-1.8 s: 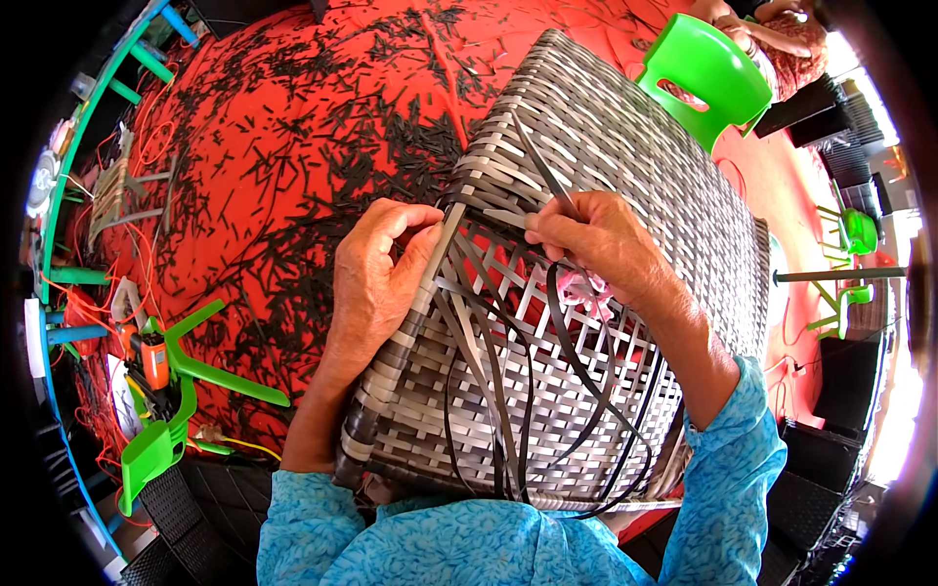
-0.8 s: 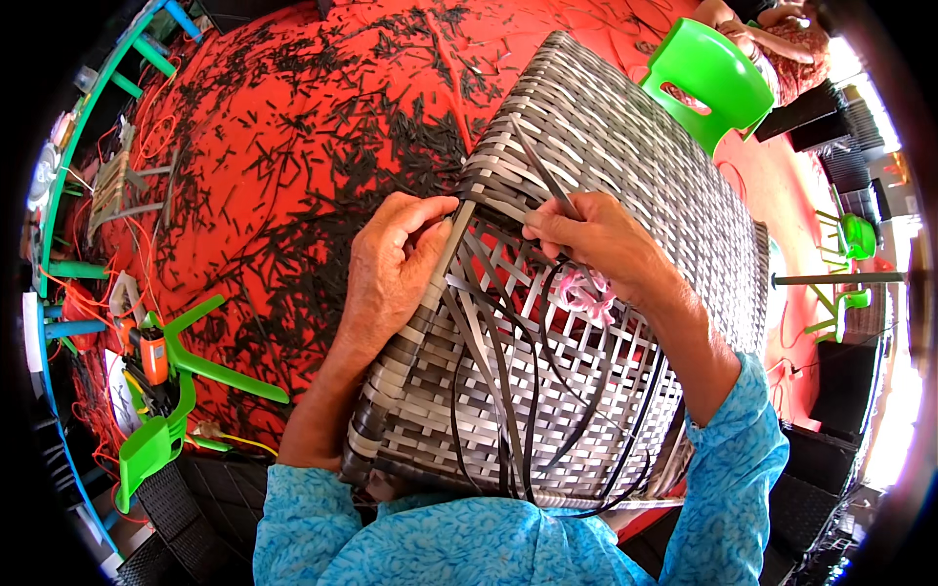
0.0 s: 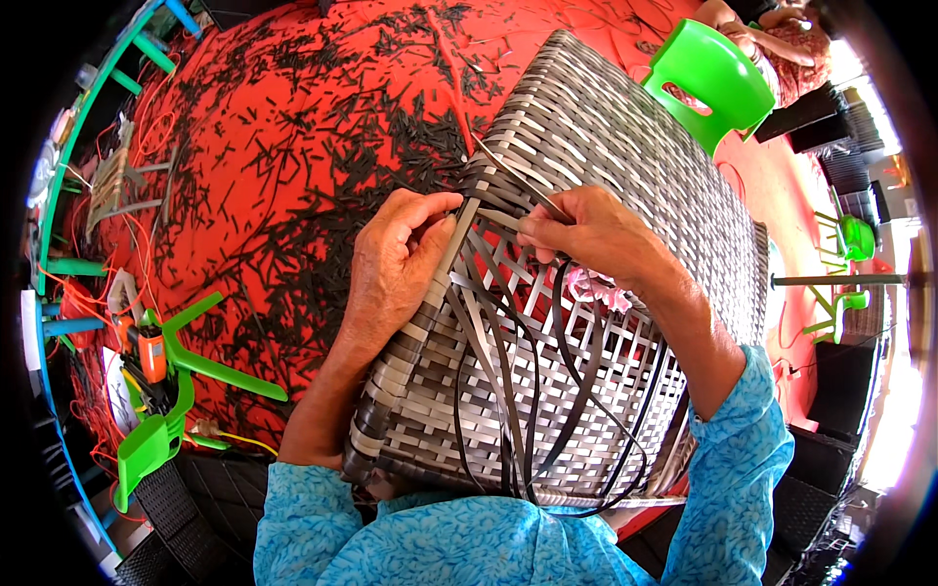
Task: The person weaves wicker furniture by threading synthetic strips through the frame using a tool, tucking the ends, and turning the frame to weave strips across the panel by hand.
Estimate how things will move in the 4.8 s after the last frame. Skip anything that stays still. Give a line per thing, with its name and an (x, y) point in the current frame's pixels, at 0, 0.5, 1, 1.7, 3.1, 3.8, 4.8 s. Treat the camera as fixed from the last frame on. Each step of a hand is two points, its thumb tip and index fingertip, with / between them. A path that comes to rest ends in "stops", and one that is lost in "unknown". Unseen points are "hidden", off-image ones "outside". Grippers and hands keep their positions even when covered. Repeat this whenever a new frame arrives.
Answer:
woven wicker furniture panel: (575, 275) (573, 277) (570, 277) (568, 278) (567, 281) (593, 273) (628, 268)
pointed metal weaving tool: (531, 190) (515, 191) (521, 194) (523, 190) (496, 194) (601, 245) (590, 285)
left hand: (448, 217)/(453, 195) (445, 215)/(452, 194) (447, 219)/(452, 198) (447, 219)/(456, 200) (448, 222)/(451, 195) (399, 159)/(412, 167) (470, 189)/(466, 183)
right hand: (531, 225)/(544, 246) (514, 224)/(527, 244) (523, 226)/(537, 250) (521, 231)/(532, 248) (502, 222)/(519, 240) (570, 284)/(581, 249) (594, 306)/(602, 254)

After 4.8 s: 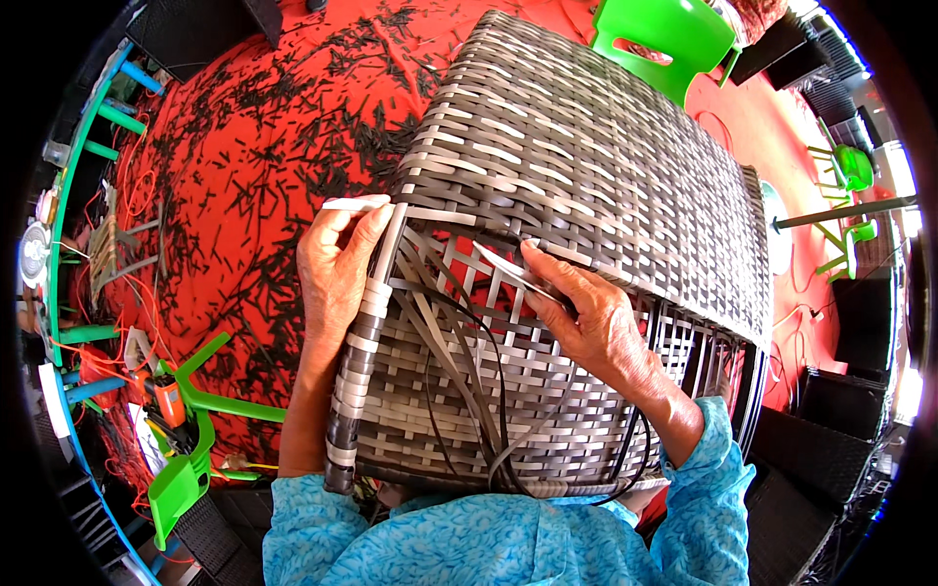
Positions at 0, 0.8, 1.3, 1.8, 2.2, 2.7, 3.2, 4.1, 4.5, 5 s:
woven wicker furniture panel: (564, 252) (570, 247) (572, 248) (569, 256) (587, 256) (590, 259) (586, 260) (615, 268) (642, 279) (658, 281)
pointed metal weaving tool: (525, 278) (603, 179) (595, 191) (591, 191) (604, 192) (598, 189) (602, 192) (604, 191) (613, 193) (618, 184)
long gray synthetic strip: (432, 214) (433, 210) (314, 214) (429, 214) (375, 184) (360, 217) (393, 204) (385, 159) (381, 133) hidden
left hand: (382, 209)/(382, 202) (364, 183)/(368, 196) (72, 225)/(72, 212) (368, 195)/(380, 224) (303, 131)/(308, 137) (264, 191)/(290, 209) (385, 153)/(356, 189) (511, 245)/(540, 194) (465, 207)/(458, 158) (542, 215)/(536, 144)
right hand: (535, 299)/(532, 243) (610, 191)/(610, 179) (606, 208)/(599, 182) (603, 210)/(595, 184) (610, 211)/(606, 186) (613, 210)/(606, 183) (613, 210)/(608, 185) (620, 212)/(616, 182) (632, 216)/(628, 188) (637, 211)/(635, 184)

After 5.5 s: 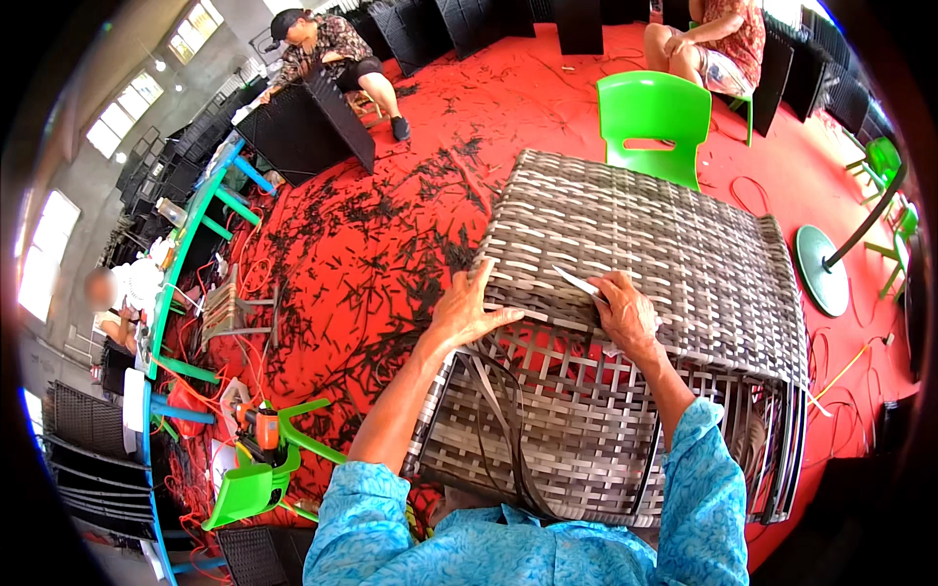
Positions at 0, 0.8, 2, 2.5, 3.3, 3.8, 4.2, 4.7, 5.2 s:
woven wicker furniture panel: (616, 330) (591, 324) (555, 336) (577, 330) (600, 330) (598, 327) (561, 327) (549, 322) (563, 323)
pointed metal weaving tool: (582, 284) (573, 285) (510, 252) (543, 255) (536, 304) (534, 282) (529, 296) (525, 283) (515, 283)
long gray synthetic strip: hidden hidden hidden hidden hidden (472, 295) (435, 296) (428, 288) (448, 281)
left hand: (519, 314)/(484, 254) (495, 271)/(472, 257) (488, 288)/(461, 274) (492, 267)/(471, 260) (516, 313)/(487, 253) (480, 272)/(466, 244) (443, 302)/(445, 314) (440, 283)/(440, 289) (467, 282)/(467, 280)
right hand: (598, 296)/(594, 279) (584, 294)/(582, 277) (515, 266)/(514, 252) (564, 274)/(564, 257) (536, 316)/(567, 310) (532, 301)/(560, 290) (527, 313)/(555, 304) (514, 307)/(544, 290) (507, 299)/(533, 274)

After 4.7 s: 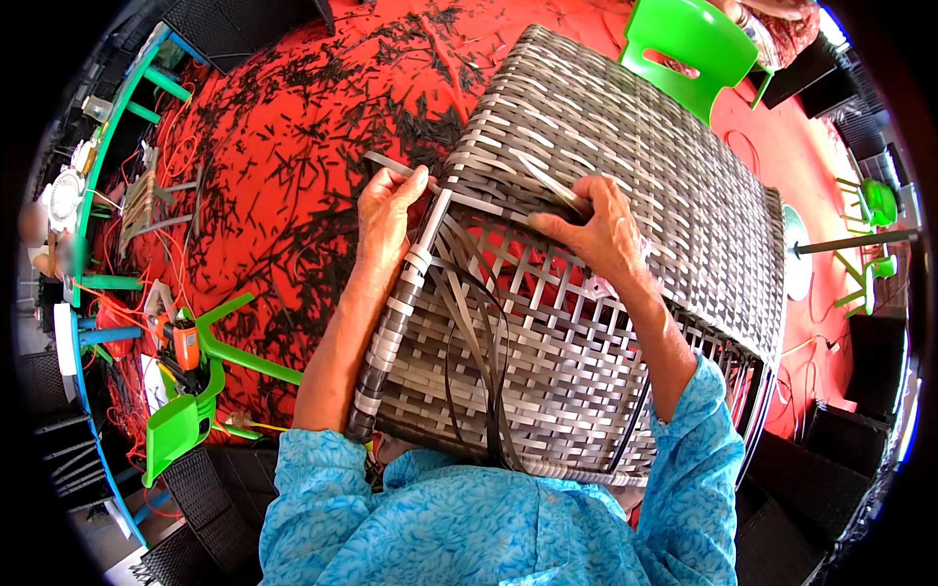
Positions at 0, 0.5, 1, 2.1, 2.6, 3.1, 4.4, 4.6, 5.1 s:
woven wicker furniture panel: (583, 252) (598, 255) (573, 270) (633, 280) (613, 279) (666, 292) (623, 307) (625, 295) (696, 283)
pointed metal weaving tool: (557, 188) (540, 184) (528, 200) (779, 411) (764, 416) (775, 402) (688, 307) (661, 309) (730, 386)
long gray synthetic strip: (403, 171) (437, 163) (411, 191) (425, 194) stops
left hand: (422, 165)/(420, 175) (469, 170)/(460, 166) (414, 176)/(422, 174) (391, 238)/(412, 258) (395, 254)/(416, 271) (412, 297)/(432, 310) (371, 438)/(385, 407) (430, 459)/(433, 402) (904, 316)/(838, 273)
right hand: (537, 220)/(577, 203) (528, 205)/(565, 178) (526, 214)/(545, 188) (768, 413)/(769, 413) (763, 423)/(751, 433) (771, 403)/(762, 414) (687, 312)/(682, 318) (659, 316)/(650, 320) (668, 316)/(660, 310)

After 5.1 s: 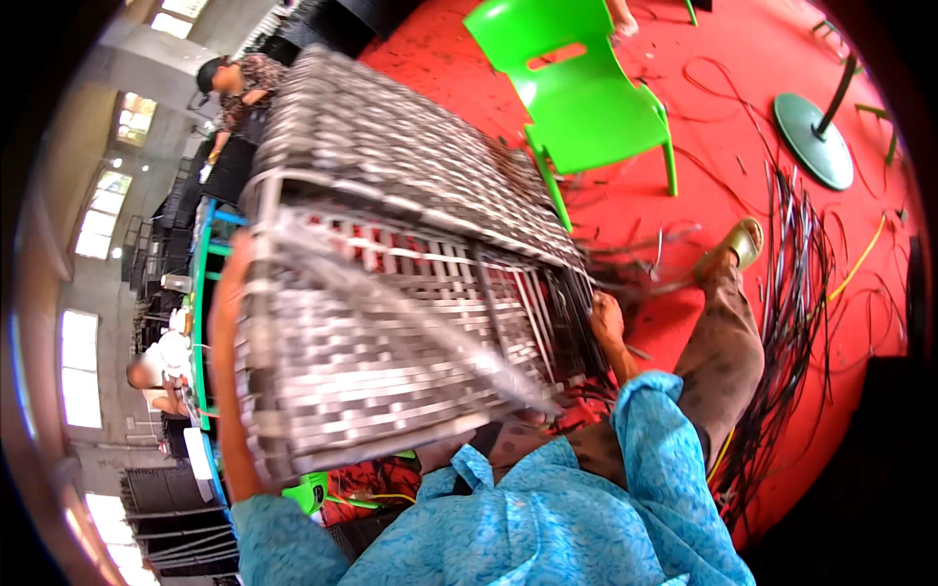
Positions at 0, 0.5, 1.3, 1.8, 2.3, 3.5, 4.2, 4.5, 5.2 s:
woven wicker furniture panel: (410, 256) (306, 342) (277, 328) (394, 262) (300, 286) (384, 242) (326, 272) (350, 279) (352, 241)
pointed metal weaving tool: (593, 321) (570, 493) (377, 567) (499, 564) (488, 572) (596, 399) (301, 277) (279, 303) (262, 303)
long gray synthetic strip: (335, 290) (335, 290) (335, 290) (335, 290) (505, 118) (563, 157) (592, 257) (586, 313) (531, 389)
left hand: (213, 254)/(237, 253) (222, 303)/(274, 276) (285, 431)/(258, 327) (230, 258)/(223, 232) (258, 212)/(262, 194) (311, 220)/(318, 229) (322, 312)/(335, 303) (367, 293)/(384, 304) (391, 220)/(384, 212)
right hand: (590, 289)/(591, 288) (532, 509)/(503, 387) (338, 536)/(393, 448) (456, 568)/(478, 459) (408, 552)/(445, 460) (560, 380)/(543, 368) (319, 282)/(306, 256) (309, 310)/(309, 271) (280, 314)/(318, 272)

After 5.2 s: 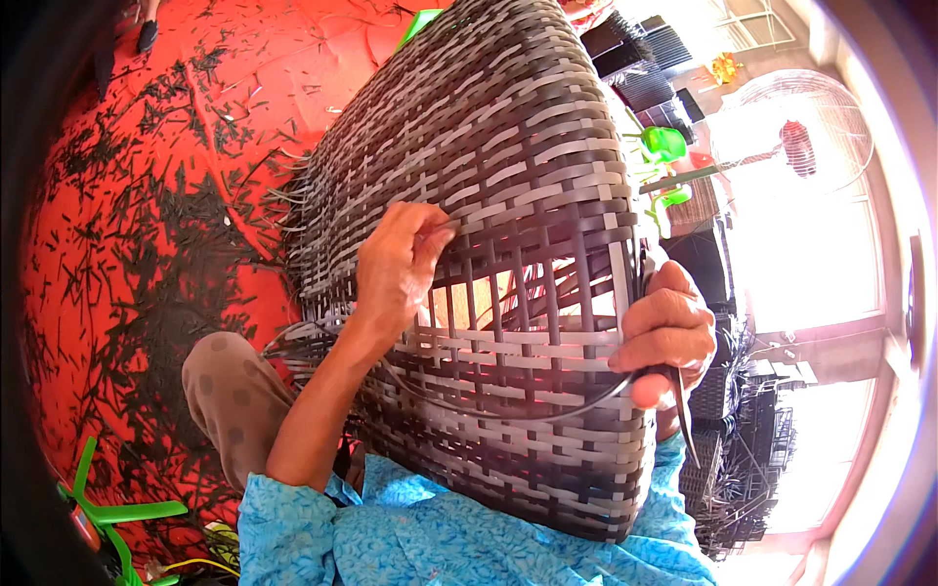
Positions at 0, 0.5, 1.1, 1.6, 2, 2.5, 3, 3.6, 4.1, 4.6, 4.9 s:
woven wicker furniture panel: (476, 271) (552, 243) (539, 276) (476, 311) (429, 312) (399, 316) (380, 317) (377, 301) (382, 280) stops
pointed metal weaving tool: (683, 410) (745, 402) (720, 422) (704, 437) (685, 463) (677, 469) (673, 463) (689, 443) hidden hidden hidden
long gray synthetic strip: (506, 416) (582, 414) (580, 452) (537, 466) (495, 472) (517, 466) (516, 452) (516, 434) (514, 398) (518, 407) (529, 410)
left hand: (453, 237)/(448, 221) (512, 234)/(509, 217) (515, 267)/(512, 238) (466, 264)/(453, 246) (389, 307)/(390, 297) (360, 329)/(362, 309) (335, 334)/(336, 314) (317, 325)/(321, 314) (315, 334)/(315, 322) (307, 343)/(309, 343) (305, 337)/(310, 339)
right hand: (625, 426)/(619, 353) (693, 395)/(680, 356) (671, 431)/(665, 369) (661, 441)/(643, 383) (653, 448)/(629, 405) (652, 443)/(630, 411) (645, 410)/(626, 388) (655, 372)/(642, 373) (658, 352)/(648, 363) (659, 337)/(649, 352) (662, 325)/(652, 342)

